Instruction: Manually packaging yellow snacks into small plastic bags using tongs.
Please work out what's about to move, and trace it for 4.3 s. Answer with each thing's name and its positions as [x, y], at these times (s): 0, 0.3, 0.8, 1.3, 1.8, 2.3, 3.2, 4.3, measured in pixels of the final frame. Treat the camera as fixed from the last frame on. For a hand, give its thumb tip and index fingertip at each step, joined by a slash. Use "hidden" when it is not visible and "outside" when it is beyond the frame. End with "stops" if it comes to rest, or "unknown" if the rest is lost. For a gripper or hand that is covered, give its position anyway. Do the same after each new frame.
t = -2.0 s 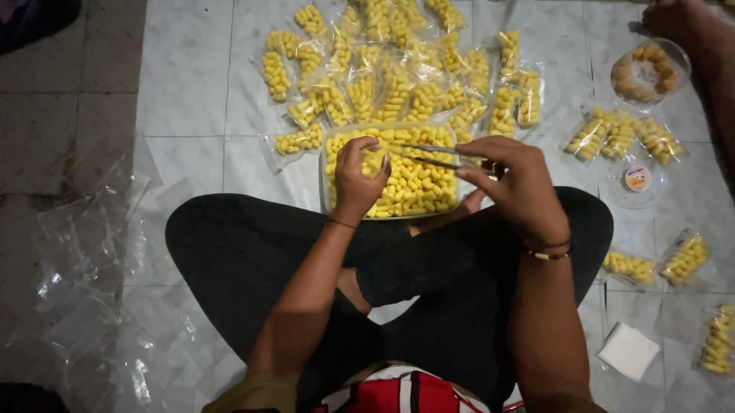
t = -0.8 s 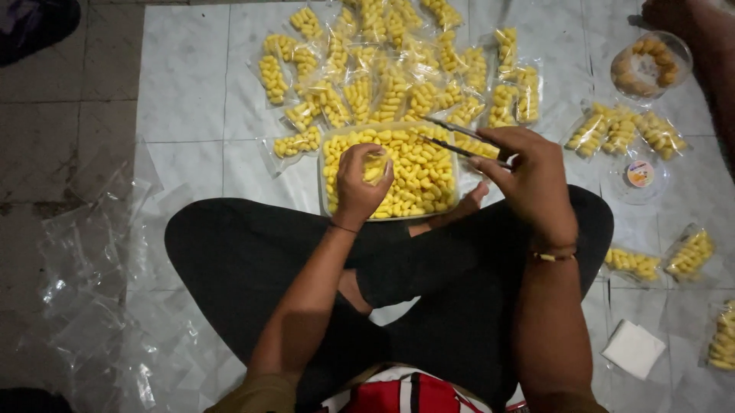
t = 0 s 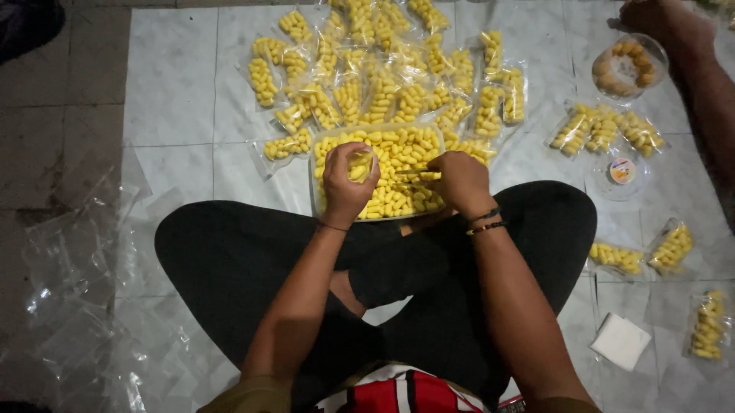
metal tongs: [420, 174] [425, 169] [433, 173] [424, 181] [420, 178] [443, 144] [415, 182] [429, 164]
clear plastic bag of yellow snacks: [359, 169] [360, 168] [373, 171] [379, 176] [378, 177] [364, 168] [357, 170] [366, 166]
left hand: [374, 158]/[365, 145] [376, 160]/[365, 145] [388, 173]/[377, 152] [395, 175]/[384, 152] [392, 171]/[385, 154] [380, 159]/[370, 149] [361, 164]/[364, 151] [378, 166]/[371, 145]
right hand: [426, 184]/[428, 169] [434, 180]/[434, 164] [453, 188]/[448, 159] [428, 197]/[424, 173] [426, 194]/[421, 172] [455, 165]/[458, 135] [430, 191]/[423, 174] [446, 181]/[443, 152]

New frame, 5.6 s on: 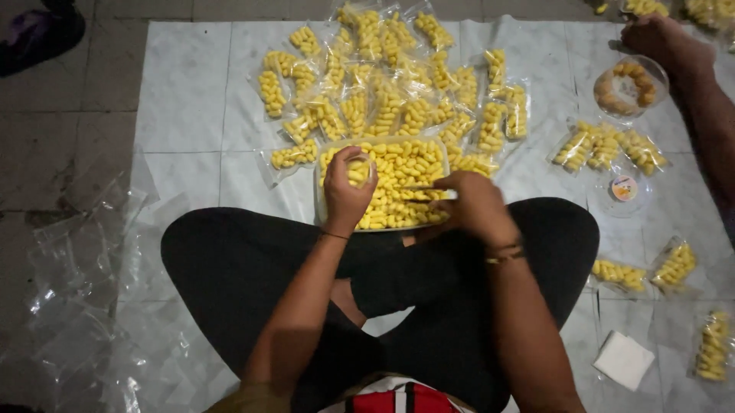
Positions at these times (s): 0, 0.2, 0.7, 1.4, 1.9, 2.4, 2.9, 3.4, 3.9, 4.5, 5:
metal tongs: [427, 194] [403, 198] [408, 195] [411, 194] [423, 193] [420, 197] [416, 194] [424, 195] [425, 201] [425, 198] [418, 202]
clear plastic bag of yellow snacks: [358, 172] [360, 174] [360, 175] [380, 183] [382, 184] [386, 184] [382, 183] [387, 186] [389, 186] [389, 189] [386, 192]
left hand: [373, 164]/[360, 147] [375, 167]/[362, 148] [376, 166]/[362, 148] [396, 185]/[377, 151] [402, 185]/[380, 154] [402, 179]/[386, 158] [397, 178]/[381, 155] [400, 190]/[390, 161] [406, 186]/[393, 162] [408, 190]/[395, 161] [406, 191]/[388, 165]
right hand: [440, 204]/[432, 186] [415, 206]/[410, 193] [420, 201]/[415, 187] [417, 208]/[417, 187] [428, 209]/[423, 188] [430, 213]/[423, 193] [425, 208]/[420, 194] [435, 211]/[432, 192] [437, 214]/[430, 196] [439, 213]/[433, 193] [429, 222]/[425, 196]

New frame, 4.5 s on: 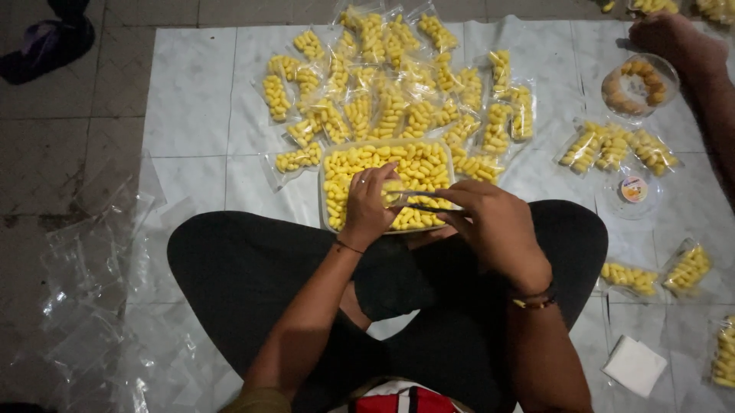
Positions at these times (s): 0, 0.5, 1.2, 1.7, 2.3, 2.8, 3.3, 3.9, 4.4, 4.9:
metal tongs: [427, 202] [420, 207] [433, 133] [397, 151] [411, 147] [413, 146] [412, 158] [432, 160] [431, 151] [429, 143]
clear plastic bag of yellow snacks: [392, 193] [389, 196] [382, 192] [385, 200] [385, 216] [392, 215] [395, 221] [399, 209] [397, 204] [366, 172]
left hand: [411, 193]/[397, 164] [409, 194]/[390, 169] [414, 195]/[365, 150] [400, 202]/[359, 154] [391, 184]/[384, 175] [391, 186]/[390, 180] [391, 193]/[392, 183] [382, 181]/[383, 177] [387, 183]/[390, 175] [388, 186]/[372, 156]
right hand: [442, 217]/[435, 197] [431, 227]/[427, 199] [427, 176]/[438, 151] [381, 206]/[403, 165] [396, 187]/[412, 163] [404, 182]/[415, 161] [404, 186]/[416, 169] [406, 182]/[425, 173] [406, 181]/[423, 172] [394, 185]/[410, 179]

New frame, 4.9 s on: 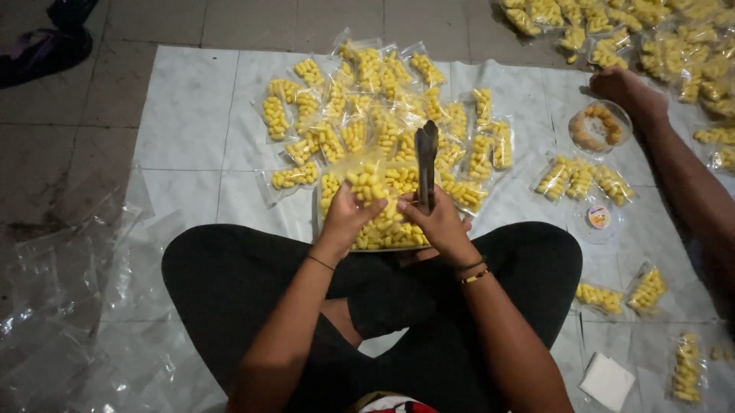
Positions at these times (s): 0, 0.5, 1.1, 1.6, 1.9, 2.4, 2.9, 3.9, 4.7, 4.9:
metal tongs: [426, 166] [470, 156] [562, 154] [546, 156] [521, 153] [502, 151] [479, 155] [456, 153] [455, 160] [441, 162]
clear plastic bag of yellow snacks: [370, 189] [353, 181] [461, 137] [460, 125] stops
small clear plastic bag: hidden hidden hidden hidden hidden hidden [143, 237] [354, 191] [382, 193] [390, 206]
left hand: [387, 204]/[371, 177] [367, 187]/[347, 168] [471, 135]/[439, 120] [426, 128]/[411, 110] [301, 204]/[291, 182] [253, 216]/[231, 194] [186, 257]/[143, 228] [350, 183]/[334, 155] [385, 207]/[321, 159] [413, 240]/[389, 172]
right hand: [393, 204]/[407, 198] [495, 176]/[453, 191] [584, 182]/[522, 176] [568, 181]/[510, 179] [541, 175]/[491, 179] [526, 172]/[478, 181] [498, 171]/[462, 189] [440, 186]/[446, 187] [424, 197]/[443, 188] [412, 204]/[429, 191]

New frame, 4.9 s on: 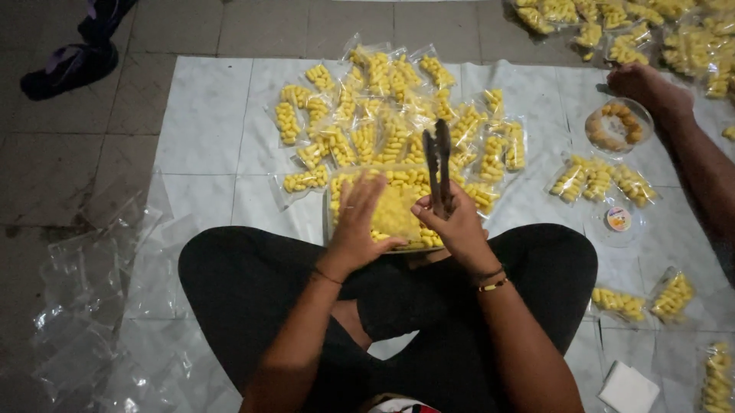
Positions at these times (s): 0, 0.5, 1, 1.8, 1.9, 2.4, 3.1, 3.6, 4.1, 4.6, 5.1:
metal tongs: [439, 168] [431, 170] [441, 164] [429, 162] [429, 167] [433, 168] [426, 185] [374, 204] [412, 190] [407, 187] [445, 208]
small clear plastic bag: [388, 211] [394, 217] [116, 259] hidden hidden hidden hidden hidden hidden hidden hidden
small clear plastic bag: hidden hidden hidden hidden hidden [135, 281] [348, 198] [380, 232] [395, 217] [391, 221] [380, 217]
left hand: [412, 246]/[387, 178] [412, 242]/[393, 188] [159, 254]/[86, 248] [161, 323]/[121, 317] [173, 299]/[128, 288] [160, 280]/[129, 276] [322, 182]/[354, 190] [369, 197]/[381, 206] [411, 253]/[395, 190] [408, 235]/[395, 202] [395, 224]/[382, 200]
right hand: [410, 209]/[428, 196] [411, 213]/[427, 201] [425, 201]/[432, 201] [413, 200]/[422, 201] [412, 202]/[423, 205] [417, 203]/[429, 203] [407, 222]/[424, 209] [392, 240]/[402, 214] [411, 222]/[424, 212] [405, 224]/[418, 206] [481, 202]/[476, 196]

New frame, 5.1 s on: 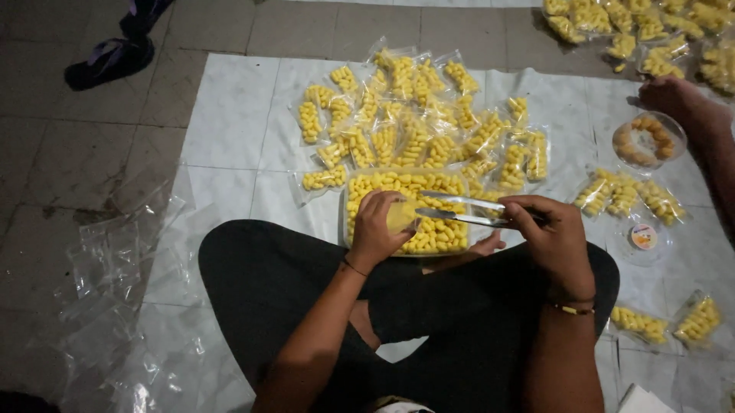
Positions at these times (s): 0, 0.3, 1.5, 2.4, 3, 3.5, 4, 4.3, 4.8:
metal tongs: [469, 210] [454, 217] [426, 220] [430, 231] [427, 209] [423, 206] [467, 197] [444, 211] [436, 209]
small clear plastic bag: [401, 216] [400, 217] [406, 221] [398, 222] [372, 209] [380, 208] [399, 214] [399, 214] [383, 209]
left hand: [415, 224]/[404, 198] [416, 231]/[405, 200] [425, 222]/[415, 205] [412, 214]/[417, 204] [398, 204]/[381, 185] [405, 205]/[388, 188] [421, 215]/[410, 196] [420, 218]/[409, 195] [410, 203]/[396, 193]
right hand: [506, 205]/[501, 199] [484, 215]/[480, 208] [420, 228]/[424, 214] [439, 247]/[431, 219] [443, 224]/[440, 206] [440, 216]/[438, 205] [474, 217]/[463, 188] [457, 232]/[444, 199] [441, 222]/[443, 206]

